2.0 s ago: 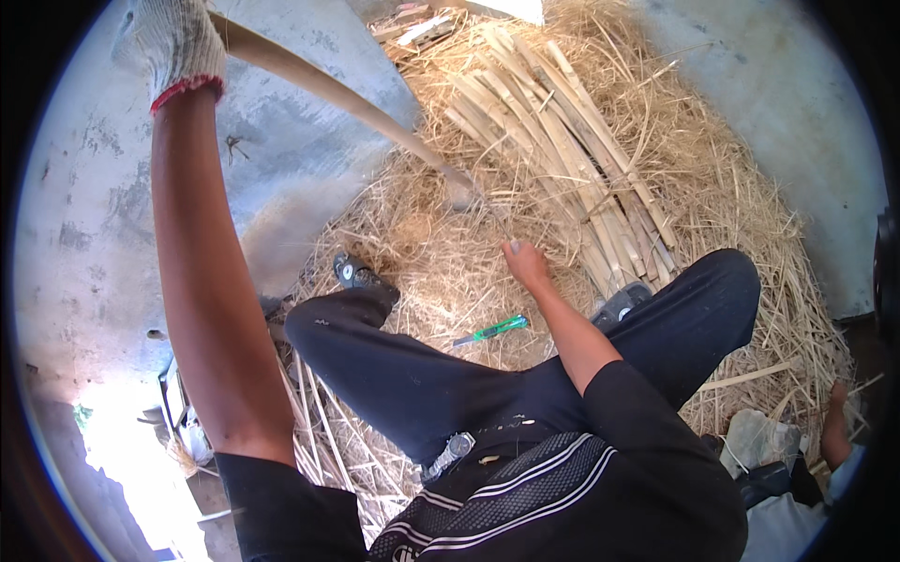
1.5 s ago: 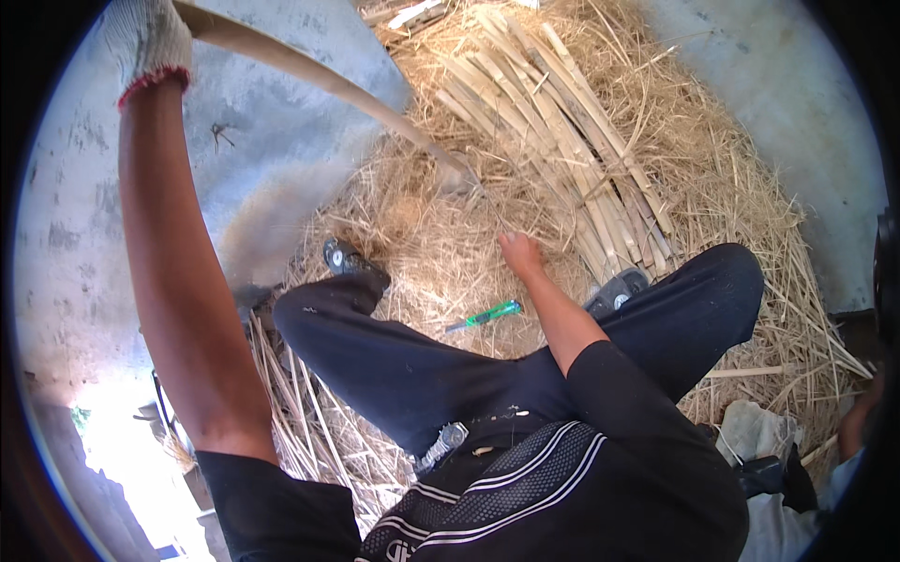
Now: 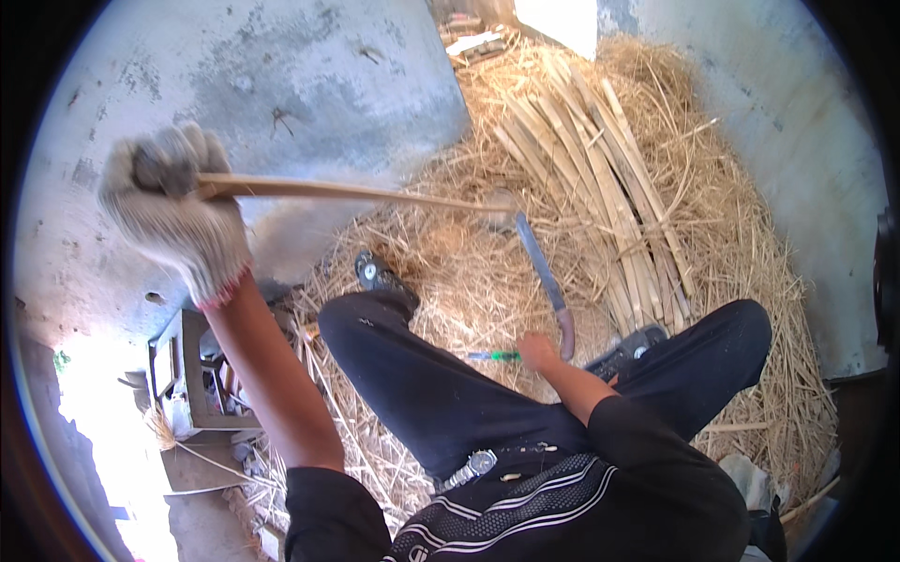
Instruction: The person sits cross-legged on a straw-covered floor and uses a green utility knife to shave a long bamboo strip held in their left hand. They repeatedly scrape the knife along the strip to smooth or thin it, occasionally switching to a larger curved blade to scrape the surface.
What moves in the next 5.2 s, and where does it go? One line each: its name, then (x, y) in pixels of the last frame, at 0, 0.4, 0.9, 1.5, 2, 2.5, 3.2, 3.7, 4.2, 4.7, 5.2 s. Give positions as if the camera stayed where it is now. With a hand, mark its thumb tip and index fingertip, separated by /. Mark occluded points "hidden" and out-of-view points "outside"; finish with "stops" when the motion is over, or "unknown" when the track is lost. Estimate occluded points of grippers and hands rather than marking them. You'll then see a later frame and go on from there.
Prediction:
long bamboo strip: (352, 192) (360, 285) (382, 325) (425, 362) (431, 325) (415, 320) (396, 313) (364, 312) (378, 308) (393, 285) (357, 280)
green utility knife: (502, 355) (547, 255) (428, 405) (442, 390) (486, 340) (422, 353) (445, 326) (398, 322) (416, 304) (463, 281) (374, 312)
left hand: (136, 145)/(148, 192) (133, 318)/(186, 347) (221, 391)/(195, 372) (196, 451)/(279, 442) (183, 424)/(249, 411) (172, 412)/(230, 412) (165, 393)/(211, 410) (147, 383)/(202, 390) (161, 376)/(211, 408) (159, 355)/(198, 395) (155, 338)/(183, 357)
right hand: (527, 353)/(527, 347) (548, 265)/(559, 265) (437, 402)/(455, 392) (454, 388)/(470, 380) (464, 355)/(481, 353) (441, 357)/(456, 347) (453, 340)/(469, 334) (410, 339)/(428, 336) (446, 308)/(463, 307) (448, 299)/(465, 300) (383, 330)/(406, 327)

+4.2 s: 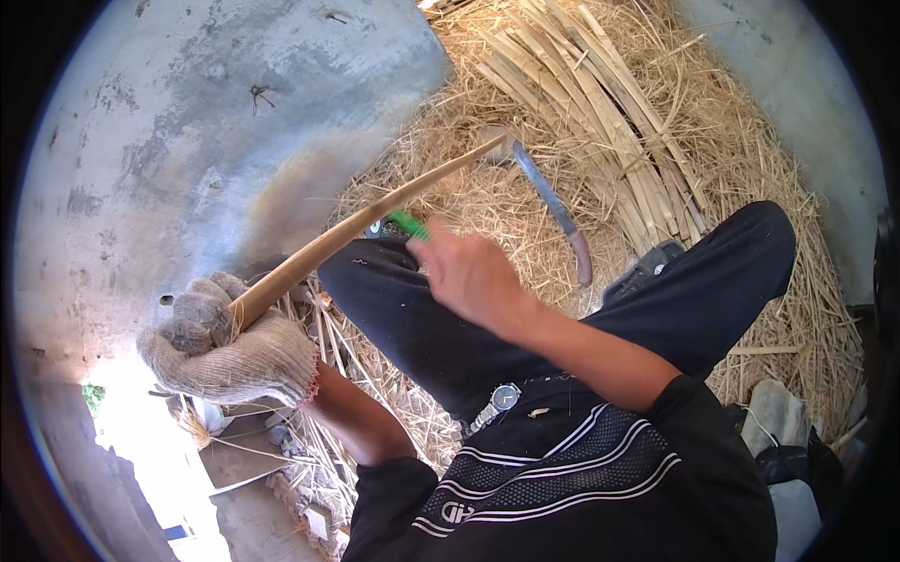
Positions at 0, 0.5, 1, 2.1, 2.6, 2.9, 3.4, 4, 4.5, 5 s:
long bamboo strip: (359, 222) (374, 201) (343, 210) (357, 213) (365, 211) (380, 200) (365, 205) (372, 182) (365, 146) (332, 162)
green utility knife: (405, 222) (448, 195) (360, 234) (387, 217) (412, 214) (468, 190) (398, 206) (482, 161) (480, 169) (529, 196)
left hand: (147, 328)/(198, 354) (146, 308)/(186, 344) (151, 307)/(178, 319) (148, 318)/(187, 331) (142, 317)/(186, 334) (142, 292)/(184, 331) (140, 296)/(176, 328) (145, 291)/(169, 314) (123, 152)/(144, 148) (61, 222)/(82, 208)
right hand: (443, 231)/(463, 229) (445, 221)/(464, 222) (379, 260)/(403, 255) (401, 241)/(427, 233) (432, 234)/(453, 233) (463, 207)/(476, 204) (430, 217)/(450, 211) (495, 175)/(500, 174) (481, 182)/(490, 184) (538, 207)/(540, 202)

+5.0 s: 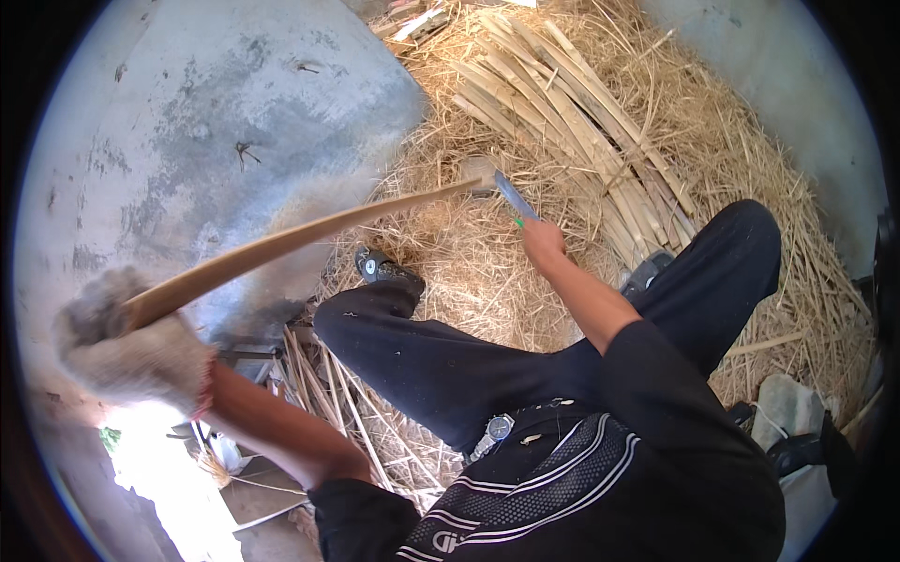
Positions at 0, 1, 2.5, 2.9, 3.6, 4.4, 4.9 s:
long bamboo strip: (309, 232) (318, 182) (324, 188) (327, 215) (339, 223) (319, 215) (307, 227)
green utility knife: (519, 222) (459, 178) (518, 180) (440, 215) (467, 204) (396, 215) (361, 240)
left hand: (79, 305)/(96, 293) (97, 235)/(107, 214) (109, 254)/(135, 285) (118, 268)/(144, 310) (124, 283)/(152, 330) (119, 295)/(147, 298) (119, 299)/(152, 281)
right hand: (529, 232)/(530, 227) (463, 191)/(475, 192) (502, 181)/(515, 177) (443, 231)/(455, 230) (464, 214)/(474, 211) (408, 232)/(410, 230) (387, 258)/(394, 244)

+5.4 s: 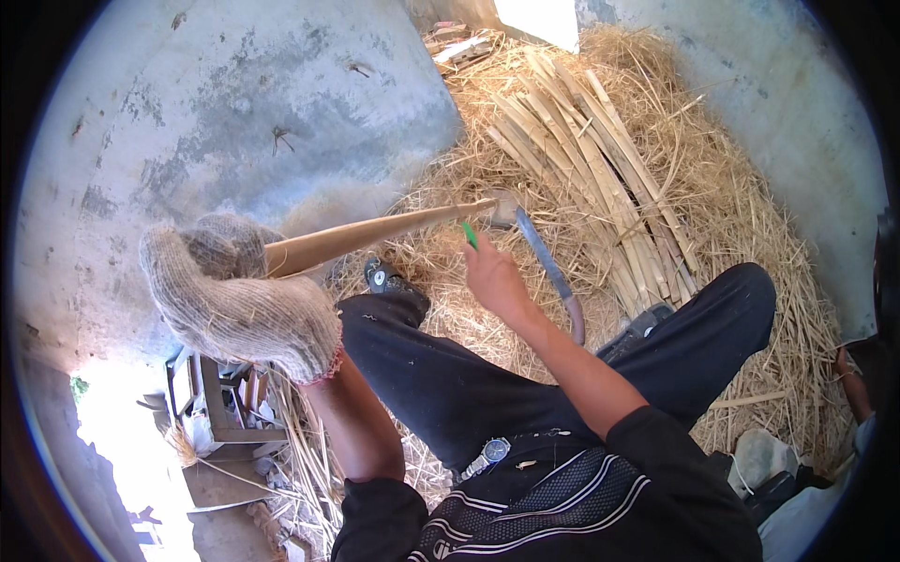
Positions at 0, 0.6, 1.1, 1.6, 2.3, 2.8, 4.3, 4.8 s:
long bamboo strip: (373, 230) (371, 233) (372, 230) (376, 248) (364, 221) (363, 233) (361, 240) (376, 254)
green utility knife: (470, 235) (422, 251) (463, 227) (487, 235) (543, 237) (476, 199) (370, 276) (429, 261)
left hand: (196, 257)/(187, 243) (144, 274)/(193, 280) (147, 275)/(192, 299) (154, 287)/(193, 307) (152, 252)/(167, 239) (146, 275)/(162, 257) (148, 291)/(189, 303) (186, 322)/(234, 320)
right hand: (456, 255)/(463, 250) (435, 265)/(441, 254) (459, 247)/(465, 248) (488, 240)/(497, 243) (512, 225)/(517, 218) (471, 210)/(472, 204) (391, 290)/(406, 289) (421, 292)/(435, 290)

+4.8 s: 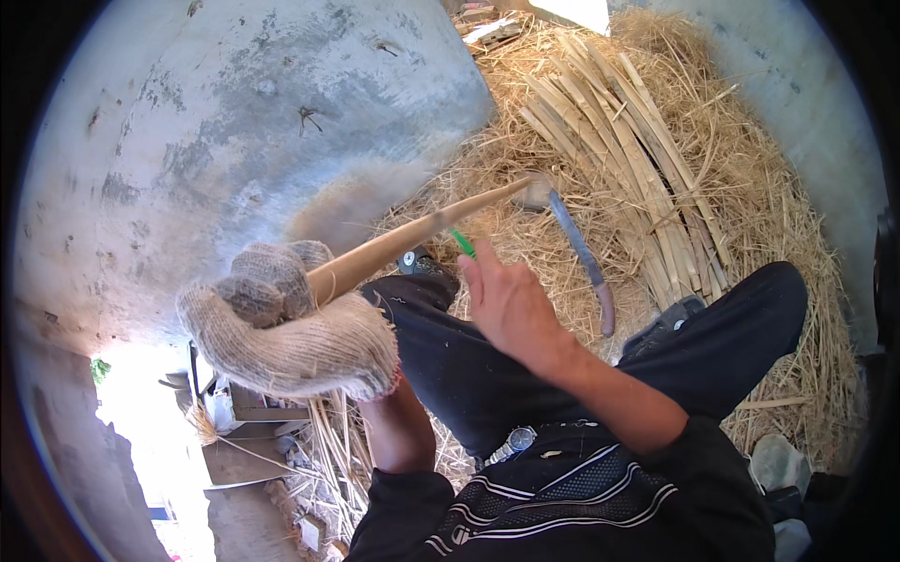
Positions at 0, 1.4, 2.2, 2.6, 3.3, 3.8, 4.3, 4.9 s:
long bamboo strip: (408, 235) (461, 246) (462, 244) (446, 254) (417, 249) (373, 266) (400, 262) (414, 277)
green utility knife: (463, 243) (467, 253) (489, 239) (465, 245) (525, 254) (357, 337) (526, 269) (486, 292)
left hand: (201, 309)/(254, 305) (217, 269)/(280, 312) (211, 274)/(262, 300) (216, 287)/(264, 321) (204, 288)/(242, 310) (257, 326)/(228, 299) (325, 276)/(265, 272) (334, 298)/(274, 307)
right hand: (454, 275)/(469, 273) (471, 287)/(485, 284) (492, 266)/(502, 261) (481, 274)/(491, 263) (526, 269)/(531, 277) (387, 384)/(410, 370) (524, 297)/(533, 293) (475, 327)/(493, 322)

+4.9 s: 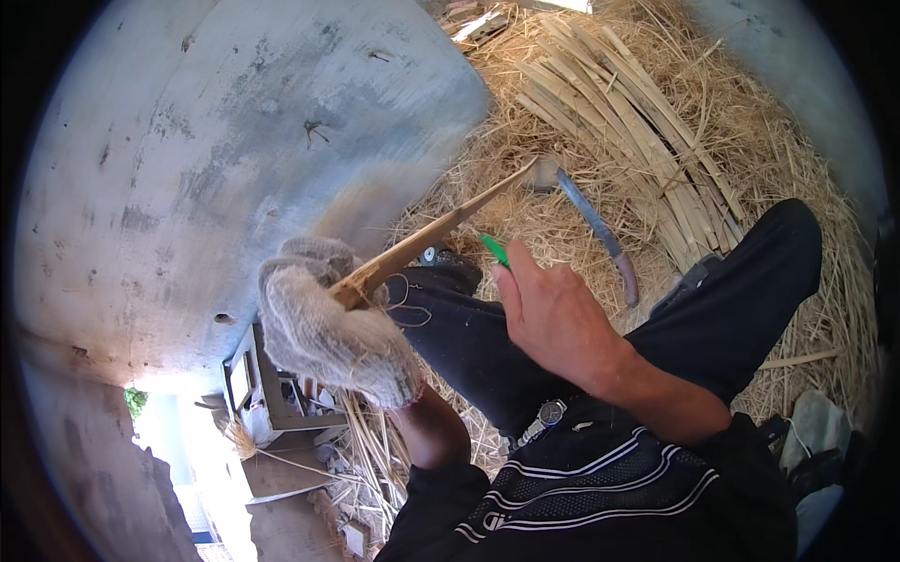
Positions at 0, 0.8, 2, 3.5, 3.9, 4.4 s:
long bamboo strip: (422, 239) (427, 238) (395, 223) (395, 208) (395, 198) (290, 214)
green utility knife: (494, 249) (482, 240) (446, 224) (445, 192) (624, 225) hidden
left hand: (349, 267)/(293, 277) (296, 288)/(284, 279) (238, 280)/(235, 278) (211, 278)/(218, 271) (208, 276)/(230, 270) (217, 255)/(216, 246)
right hand: (486, 283)/(504, 278) (492, 270)/(503, 254) (470, 234)/(480, 224) (465, 208)/(471, 195) (619, 227)/(628, 232) (443, 167)/(460, 174)

